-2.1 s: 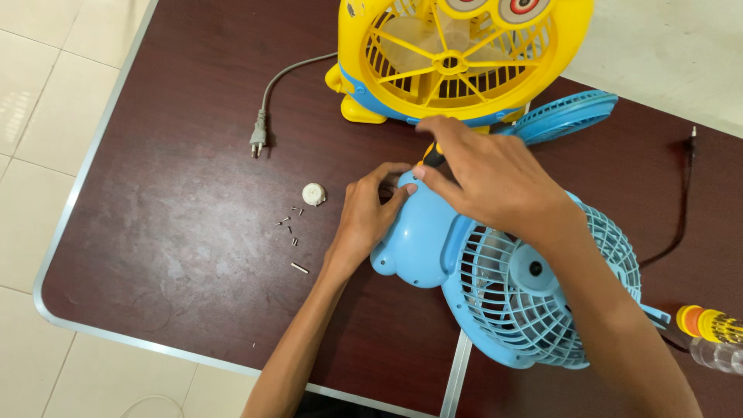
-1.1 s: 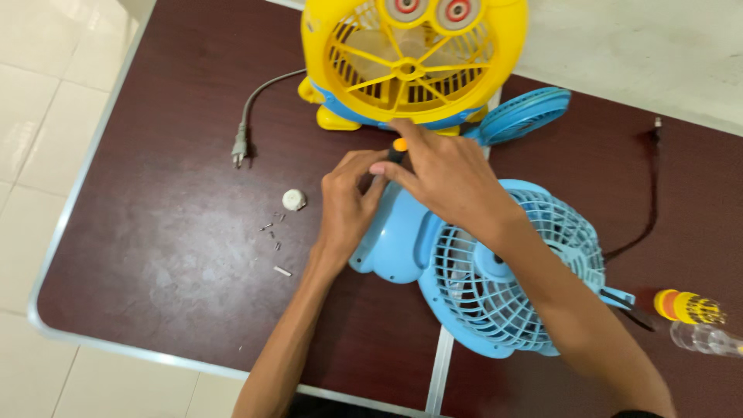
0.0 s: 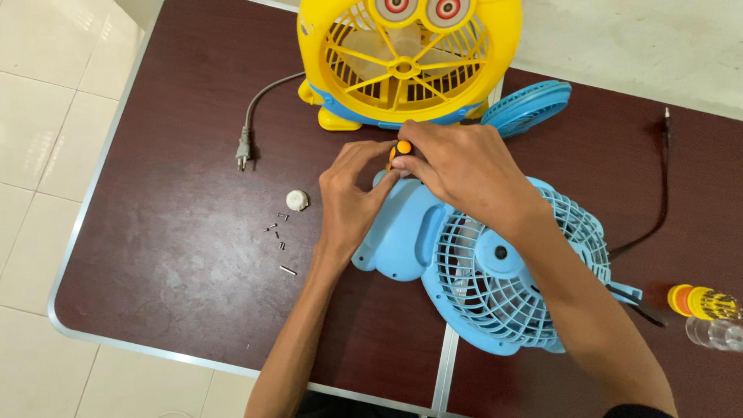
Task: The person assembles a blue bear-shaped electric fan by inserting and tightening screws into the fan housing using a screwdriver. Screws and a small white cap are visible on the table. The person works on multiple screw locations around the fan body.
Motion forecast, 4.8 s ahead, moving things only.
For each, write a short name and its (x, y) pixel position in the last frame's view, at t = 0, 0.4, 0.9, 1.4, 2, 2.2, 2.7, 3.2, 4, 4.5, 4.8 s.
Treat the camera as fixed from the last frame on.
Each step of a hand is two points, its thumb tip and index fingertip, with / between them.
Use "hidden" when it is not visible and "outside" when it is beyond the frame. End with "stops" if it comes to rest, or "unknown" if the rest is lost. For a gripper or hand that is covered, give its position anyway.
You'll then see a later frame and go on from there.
yellow and black screwdriver: (399, 152) (395, 159) (404, 156) (400, 151) (391, 155) (396, 150) (391, 149) (398, 147) (399, 154) (391, 151) (386, 162)
left hand: (400, 169)/(391, 141) (391, 171)/(386, 157) (392, 177)/(396, 149) (397, 177)/(392, 142) (389, 174)/(386, 151) (393, 175)/(387, 140) (388, 167)/(387, 144) (391, 168)/(389, 141) (378, 171)/(379, 151) (380, 180)/(376, 165) (382, 178)/(378, 167)
right hand: (394, 163)/(411, 147) (400, 173)/(385, 141) (385, 167)/(409, 142) (388, 169)/(409, 143) (386, 170)/(389, 149) (383, 163)/(404, 148) (387, 167)/(394, 141) (376, 159)/(403, 136) (393, 150)/(419, 144) (369, 170)/(398, 148) (379, 176)/(377, 149)

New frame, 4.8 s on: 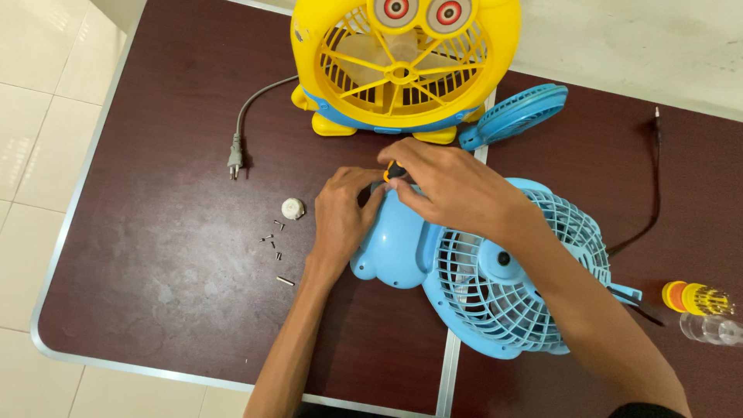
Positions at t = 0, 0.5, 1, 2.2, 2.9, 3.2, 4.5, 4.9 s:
yellow and black screwdriver: (396, 172) (398, 158) (398, 167) (394, 170) (389, 168) (336, 205) (299, 245) (300, 244)
left hand: (388, 187)/(384, 175) (386, 179)/(381, 159) (391, 181)/(385, 165) (389, 191)/(380, 175) (321, 213)/(313, 191) (276, 239)/(267, 222) (287, 254)/(287, 243) (290, 251)/(290, 240)
right hand: (389, 186)/(387, 158) (380, 169)/(405, 144) (396, 175)/(392, 150) (379, 183)/(394, 162) (379, 180)/(389, 158) (352, 218)/(351, 197) (312, 243)/(303, 234) (321, 248)/(307, 235)

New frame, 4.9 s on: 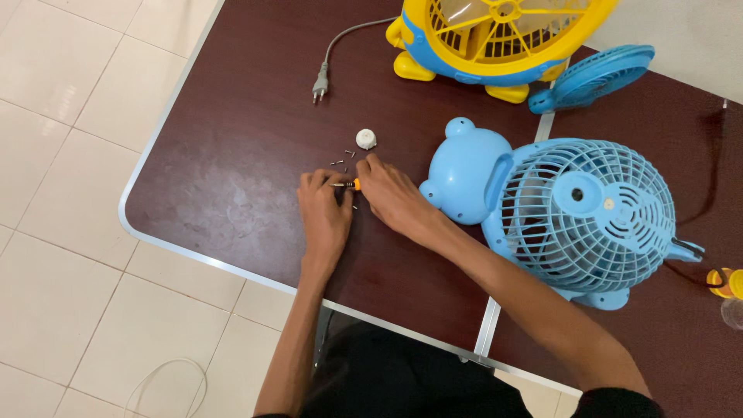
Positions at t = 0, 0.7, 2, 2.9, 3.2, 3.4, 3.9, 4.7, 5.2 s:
yellow and black screwdriver: (358, 185) (378, 173) (714, 274) (643, 277) (660, 281) (709, 282) outside (728, 214) (675, 199)
left hand: (348, 189)/(350, 179) (363, 188)/(360, 180) (672, 250)/(678, 242) (669, 262)/(674, 254) (674, 261)/(681, 252) (693, 258)/(695, 243) (716, 227)/(705, 220) (711, 205)/(718, 207) (669, 183)/(682, 181)
right hand: (376, 193)/(366, 177) (382, 178)/(377, 168) (682, 263)/(677, 257) (619, 274)/(616, 277) (639, 277)/(640, 275) (680, 272)/(679, 270) (735, 236)/(735, 226) (701, 211)/(695, 204) (653, 201)/(649, 200)

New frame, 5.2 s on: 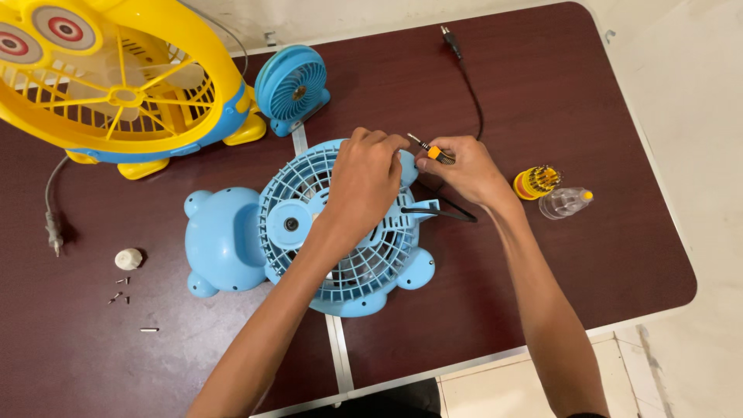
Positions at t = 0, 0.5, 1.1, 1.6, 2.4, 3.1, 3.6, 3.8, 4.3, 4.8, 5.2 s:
yellow and black screwdriver: (434, 152) (435, 152) (442, 158) (427, 155) (414, 147) (421, 150) (419, 147) (418, 147) (418, 145) (421, 144) (428, 145)
left hand: (395, 156)/(405, 147) (395, 157)/(399, 150) (396, 155)/(397, 152) (395, 155)/(397, 150) (390, 162)/(400, 150) (391, 158)/(406, 147) (393, 157)/(406, 143) (391, 160)/(403, 144) (405, 154)/(412, 136) (420, 153)/(418, 138) (412, 148)/(418, 132)
right hand: (418, 165)/(422, 163) (419, 164)/(423, 160) (427, 163)/(431, 152) (418, 164)/(418, 149) (409, 157)/(426, 145) (412, 157)/(437, 147) (409, 149)/(437, 146) (414, 156)/(426, 131) (409, 161)/(433, 151) (419, 158)/(417, 118) (420, 157)/(428, 136)

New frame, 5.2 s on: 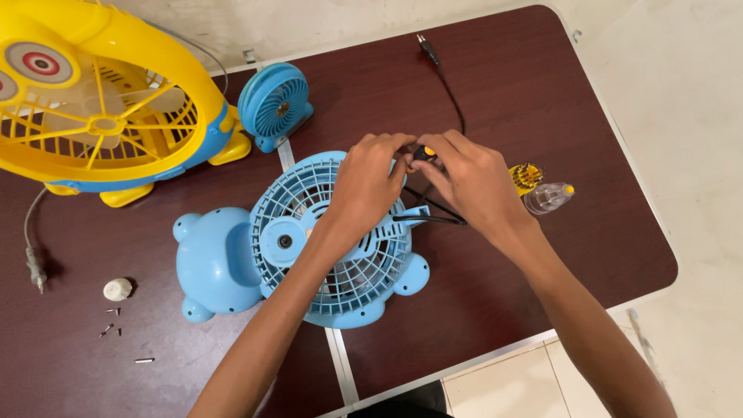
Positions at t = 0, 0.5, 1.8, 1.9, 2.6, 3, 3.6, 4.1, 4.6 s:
yellow and black screwdriver: (424, 153) (420, 154) (410, 165) (416, 161) (413, 155) (409, 161) (407, 165) (414, 162) (418, 157)
left hand: (408, 157)/(413, 141) (400, 160)/(408, 147) (398, 170)/(404, 158) (404, 170)/(411, 154) (394, 170)/(409, 151) (404, 170)/(406, 156) (399, 170)/(399, 153) (400, 170)/(401, 154) (400, 168)/(404, 155)
right hand: (417, 165)/(423, 144) (408, 161)/(427, 150) (417, 166)/(421, 152) (416, 167)/(431, 157) (404, 163)/(429, 151) (416, 170)/(427, 153) (411, 168)/(428, 158) (417, 162)/(429, 140) (406, 165)/(435, 158)

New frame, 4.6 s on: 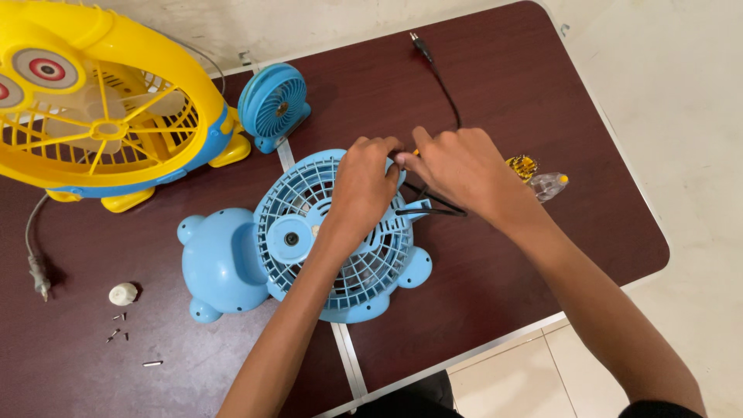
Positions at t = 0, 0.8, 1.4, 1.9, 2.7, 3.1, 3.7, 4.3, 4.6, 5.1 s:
left hand: (397, 165)/(401, 152) (391, 161)/(387, 125) (395, 161)/(389, 136) (389, 164)/(395, 150) stops
right hand: (403, 162)/(431, 154) (399, 148)/(422, 139) (399, 158)/(422, 146) (397, 155)/(421, 148) (395, 151)/(426, 152) (416, 166)/(413, 145) (394, 158)/(425, 148) (400, 159)/(424, 149) (399, 161)/(411, 143) (404, 156)/(424, 141)

